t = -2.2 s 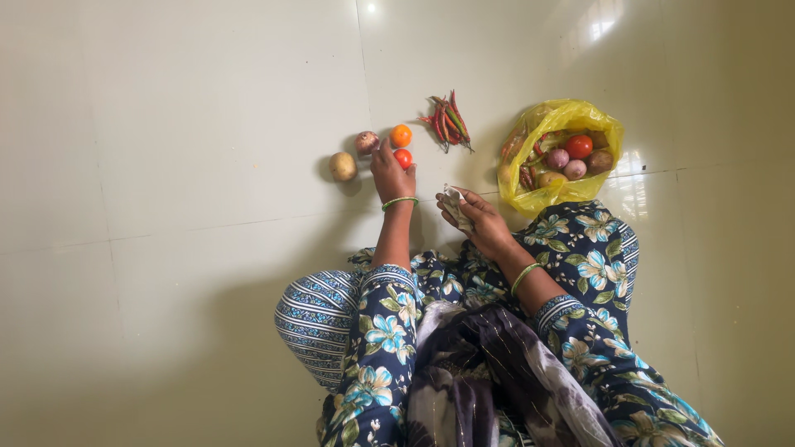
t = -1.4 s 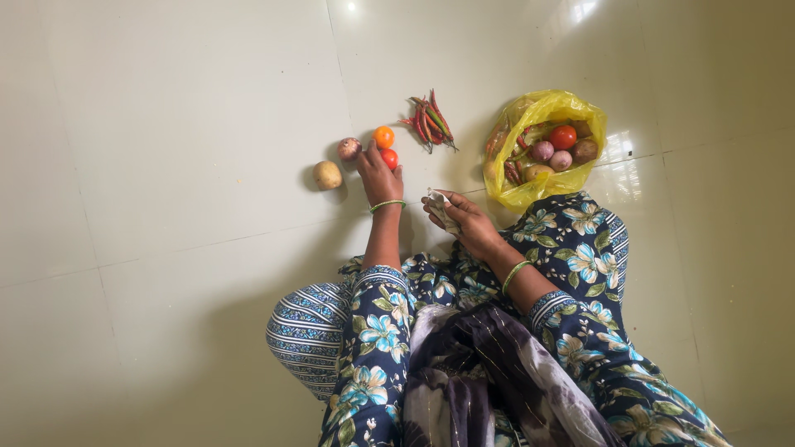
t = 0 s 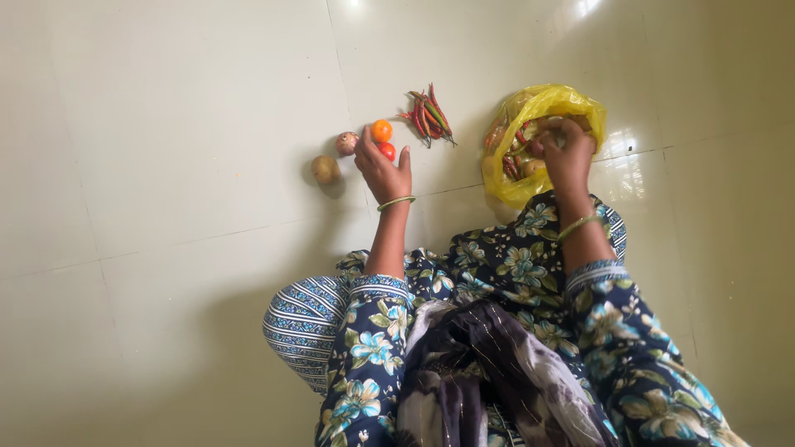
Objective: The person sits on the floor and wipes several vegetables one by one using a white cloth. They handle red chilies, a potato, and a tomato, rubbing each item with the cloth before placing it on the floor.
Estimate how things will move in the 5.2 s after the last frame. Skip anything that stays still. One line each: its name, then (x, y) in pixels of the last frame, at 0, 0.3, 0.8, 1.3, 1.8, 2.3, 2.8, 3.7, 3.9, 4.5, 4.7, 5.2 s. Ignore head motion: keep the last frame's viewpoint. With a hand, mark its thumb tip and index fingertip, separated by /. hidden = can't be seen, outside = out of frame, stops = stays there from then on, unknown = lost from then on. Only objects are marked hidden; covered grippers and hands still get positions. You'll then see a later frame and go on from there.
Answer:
slender red chili: hidden hidden hidden hidden hidden hidden hidden (524, 141) (520, 136) (499, 154) (429, 186) (398, 187)
left hand: (408, 150)/(364, 127) (404, 139)/(362, 116) (403, 201)/(381, 176) (403, 203)/(390, 185) (405, 201)/(393, 183) (407, 202)/(395, 184) (410, 202)/(399, 185) (415, 200)/(406, 184) (417, 200)/(411, 186) (433, 203)/(429, 190) (435, 202)/(430, 191) (402, 185)/(410, 180)
right hand: (547, 134)/(542, 128) (506, 156)/(516, 160) (496, 165)/(500, 161) (499, 158)/(500, 153) (494, 159)/(499, 157) (493, 159)/(500, 152) (494, 155)/(502, 153) (522, 161)/(524, 157) (510, 170)/(512, 166) (490, 180)/(492, 173) (447, 222)/(446, 215) (484, 185)/(484, 185)

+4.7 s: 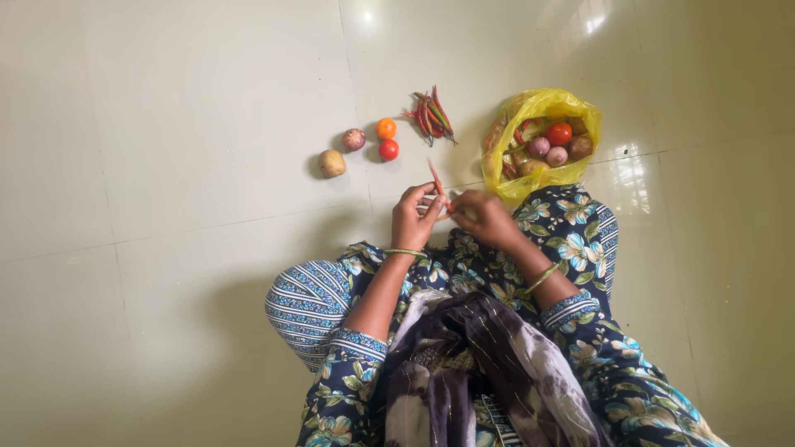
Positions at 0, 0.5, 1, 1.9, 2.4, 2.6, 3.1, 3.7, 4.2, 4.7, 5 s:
white cloth: hidden hidden hidden hidden hidden hidden hidden (472, 177) (464, 173) (455, 186) (462, 184)
slender red chili: (437, 181) (405, 182) (405, 179) (412, 183) (426, 167) (431, 169) (442, 174) (437, 170) (444, 174) (450, 176) (455, 176)
red chili: hidden hidden hidden hidden (527, 137) (490, 150) (446, 171) (443, 169) (449, 173) (453, 176) (458, 176)
left hand: (443, 198)/(438, 186) (409, 179)/(418, 174) (410, 181)/(420, 171) (426, 193)/(425, 173) (435, 189)/(434, 176) (440, 191)/(439, 182) (447, 195)/(447, 189) (445, 192)/(444, 191) (449, 196)/(450, 194) (447, 204)/(445, 193) (450, 207)/(448, 195)
right hand: (454, 218)/(454, 210) (494, 181)/(493, 180) (514, 168)/(513, 161) (508, 156)/(539, 148) (517, 160)/(520, 166) (480, 183)/(486, 185) (452, 202)/(456, 197) (468, 181)/(465, 174) (470, 188)/(469, 153) (454, 198)/(443, 183) (456, 192)/(445, 185)

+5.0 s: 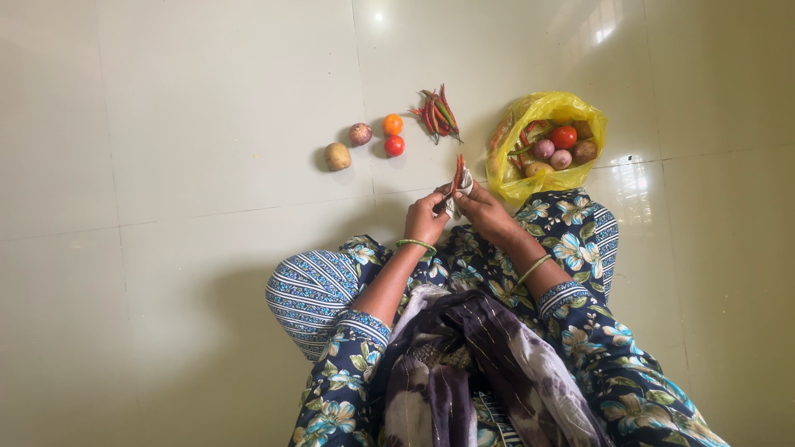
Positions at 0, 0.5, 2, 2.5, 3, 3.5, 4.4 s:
white cloth: (462, 186) (464, 185) (516, 161) (458, 184) (485, 170) (507, 162) (462, 180)
right hand: (456, 194)/(445, 186) (460, 190)/(442, 188) (522, 157)/(513, 157) (455, 190)/(444, 191) (479, 173)/(465, 175) (510, 162)/(499, 163) (460, 183)/(448, 185)

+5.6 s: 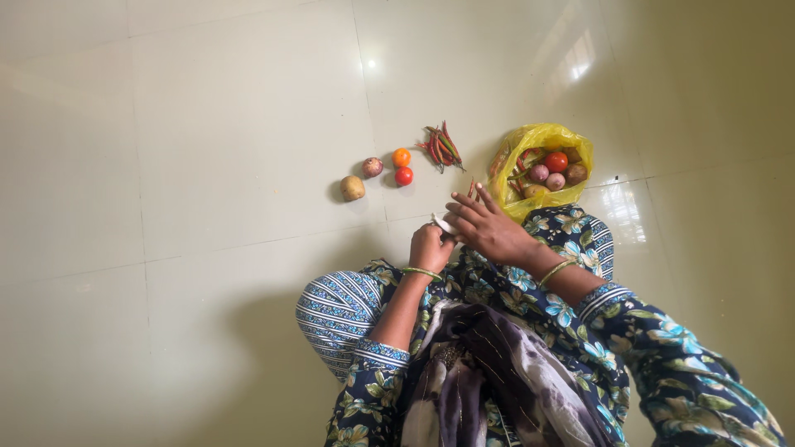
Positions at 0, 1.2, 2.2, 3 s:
white cloth: (443, 225) (438, 195) (454, 178) (478, 158)
slender red chili: (470, 194) (435, 209) (441, 173) (469, 187)
red chili: (475, 196) (439, 212) (447, 173) (472, 187)
left hand: (456, 236)/(449, 236) (426, 216)/(422, 217) (442, 202)/(444, 195) (467, 212)/(469, 212)
right hand: (457, 239)/(446, 215) (459, 204)/(459, 197) (452, 196)/(441, 192) (479, 166)/(469, 173)

